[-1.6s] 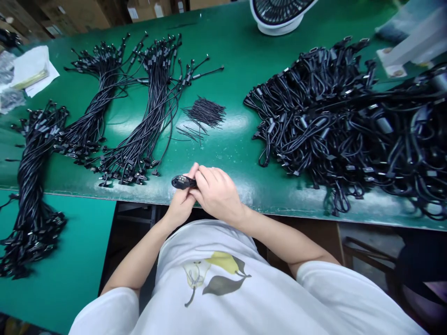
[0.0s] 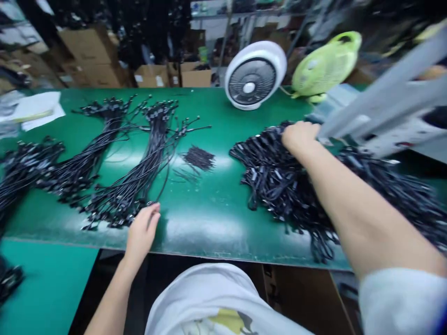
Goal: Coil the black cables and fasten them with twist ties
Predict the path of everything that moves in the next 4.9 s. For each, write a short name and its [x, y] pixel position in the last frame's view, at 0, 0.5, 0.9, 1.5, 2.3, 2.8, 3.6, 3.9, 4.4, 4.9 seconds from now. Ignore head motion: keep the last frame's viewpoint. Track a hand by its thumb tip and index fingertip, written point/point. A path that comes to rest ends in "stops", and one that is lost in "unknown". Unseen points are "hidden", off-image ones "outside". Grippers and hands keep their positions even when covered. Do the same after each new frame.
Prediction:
black cable: hidden [139, 167] [133, 158] [118, 128] [130, 119] [152, 197] [154, 193] [152, 203] [153, 210] [173, 228]
left hand: [157, 213]/[159, 205] [119, 182]/[121, 182] [106, 184]/[108, 179] [103, 178]/[92, 167] [93, 195]/[100, 201] [101, 207]/[112, 205] [102, 213]/[113, 212] [121, 217]/[125, 208] [136, 207]/[145, 209] [166, 219]/[174, 231]
right hand: [268, 118]/[271, 133] [164, 174]/[158, 164] [145, 149]/[142, 145] [131, 124]/[133, 130] [142, 83]/[148, 80] [192, 197]/[194, 192] [215, 194]/[209, 192] [216, 187]/[210, 186] [197, 235]/[203, 238] [180, 209]/[181, 216]

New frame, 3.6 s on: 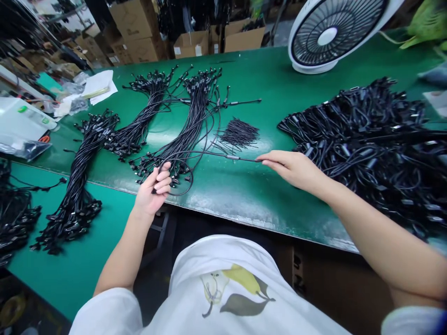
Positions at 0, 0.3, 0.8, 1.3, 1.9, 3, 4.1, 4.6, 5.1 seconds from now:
black cable: [199, 154] [197, 162] [198, 168] [217, 184] [211, 194] [223, 205] [232, 203] [237, 198] [239, 189]
left hand: [157, 165]/[166, 164] [171, 169]/[175, 162] [186, 161]/[192, 166] [213, 173]/[217, 187] [198, 186]/[201, 204] [230, 221]/[224, 227] [233, 198]/[234, 207] [242, 202]/[238, 209] [238, 200]/[233, 211]
right hand: [261, 161]/[253, 162] [264, 154]/[255, 155] [237, 198]/[242, 202] [225, 169]/[224, 178] [212, 194]/[210, 187] [231, 180]/[217, 192] [226, 177]/[231, 174] [228, 177]/[230, 176] [228, 185]/[232, 181]

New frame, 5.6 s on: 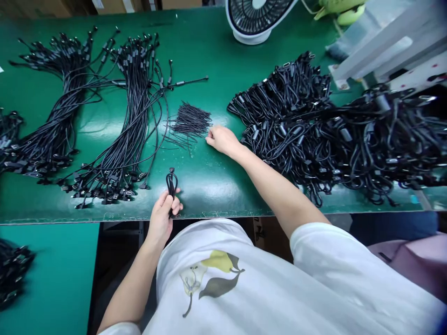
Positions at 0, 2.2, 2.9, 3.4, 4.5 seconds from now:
black cable: [171, 189] [179, 185] [185, 181] [186, 180] [189, 185]
left hand: [175, 193]/[178, 193] [174, 183]/[190, 195] [200, 192]/[197, 197] [198, 195]/[202, 196] [198, 191]/[189, 178]
right hand: [209, 138]/[210, 138] [195, 192]/[195, 199] [196, 185]/[200, 194] [196, 185]/[195, 190] [196, 190]/[196, 196]

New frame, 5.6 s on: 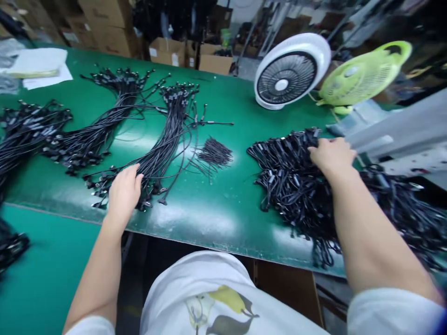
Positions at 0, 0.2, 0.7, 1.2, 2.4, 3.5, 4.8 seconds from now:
black cable: hidden hidden [146, 129] [172, 202] [181, 211] [205, 249] [185, 213]
left hand: [146, 177]/[145, 169] [135, 180]/[137, 176] [85, 173]/[89, 172] [159, 209]/[168, 200] [167, 228]/[173, 219] [200, 250]/[202, 242] [190, 216]/[188, 223]
right hand: [307, 144]/[309, 141] [240, 154]/[237, 149] [203, 88]/[201, 92] [193, 201]/[194, 202] [216, 247]/[220, 247] [215, 211]/[195, 218] [219, 173]/[218, 172]

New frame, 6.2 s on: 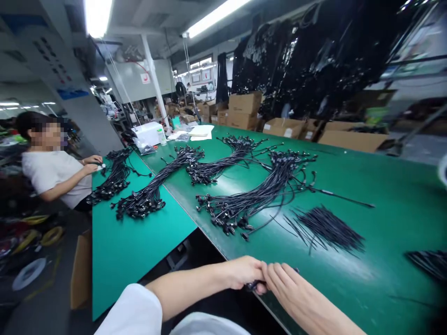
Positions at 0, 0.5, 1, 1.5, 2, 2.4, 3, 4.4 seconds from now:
black cable: [260, 282] [288, 276] [269, 265] [275, 277] [292, 266] [300, 275] [316, 279] hidden
left hand: [282, 280]/[267, 281] [270, 286]/[279, 293] [276, 258]/[279, 271] [288, 290]/[291, 288] [301, 301]/[303, 272] [321, 325]/[312, 281] [316, 267]/[304, 266] [281, 240]/[280, 234]
right hand: [285, 290]/[265, 275] [282, 288]/[281, 292] [280, 263]/[282, 278] [282, 279]/[284, 297] [296, 279]/[292, 290] [291, 281]/[290, 281] [333, 299]/[312, 273] unknown

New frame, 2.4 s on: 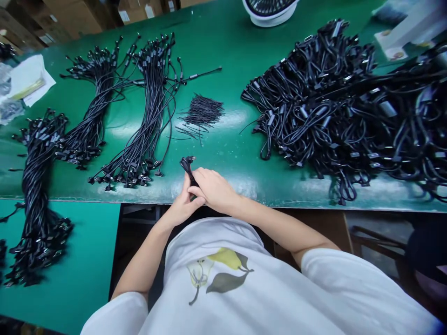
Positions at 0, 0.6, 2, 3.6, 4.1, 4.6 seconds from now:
black cable: [190, 174] [198, 167] hidden hidden hidden hidden
left hand: [205, 196]/[199, 169] [190, 162]/[188, 166] [171, 159]/[172, 152] unknown
right hand: [186, 185]/[191, 181] [211, 169]/[198, 162] [375, 15]/[399, 5] outside [390, 38]/[406, 27] unknown

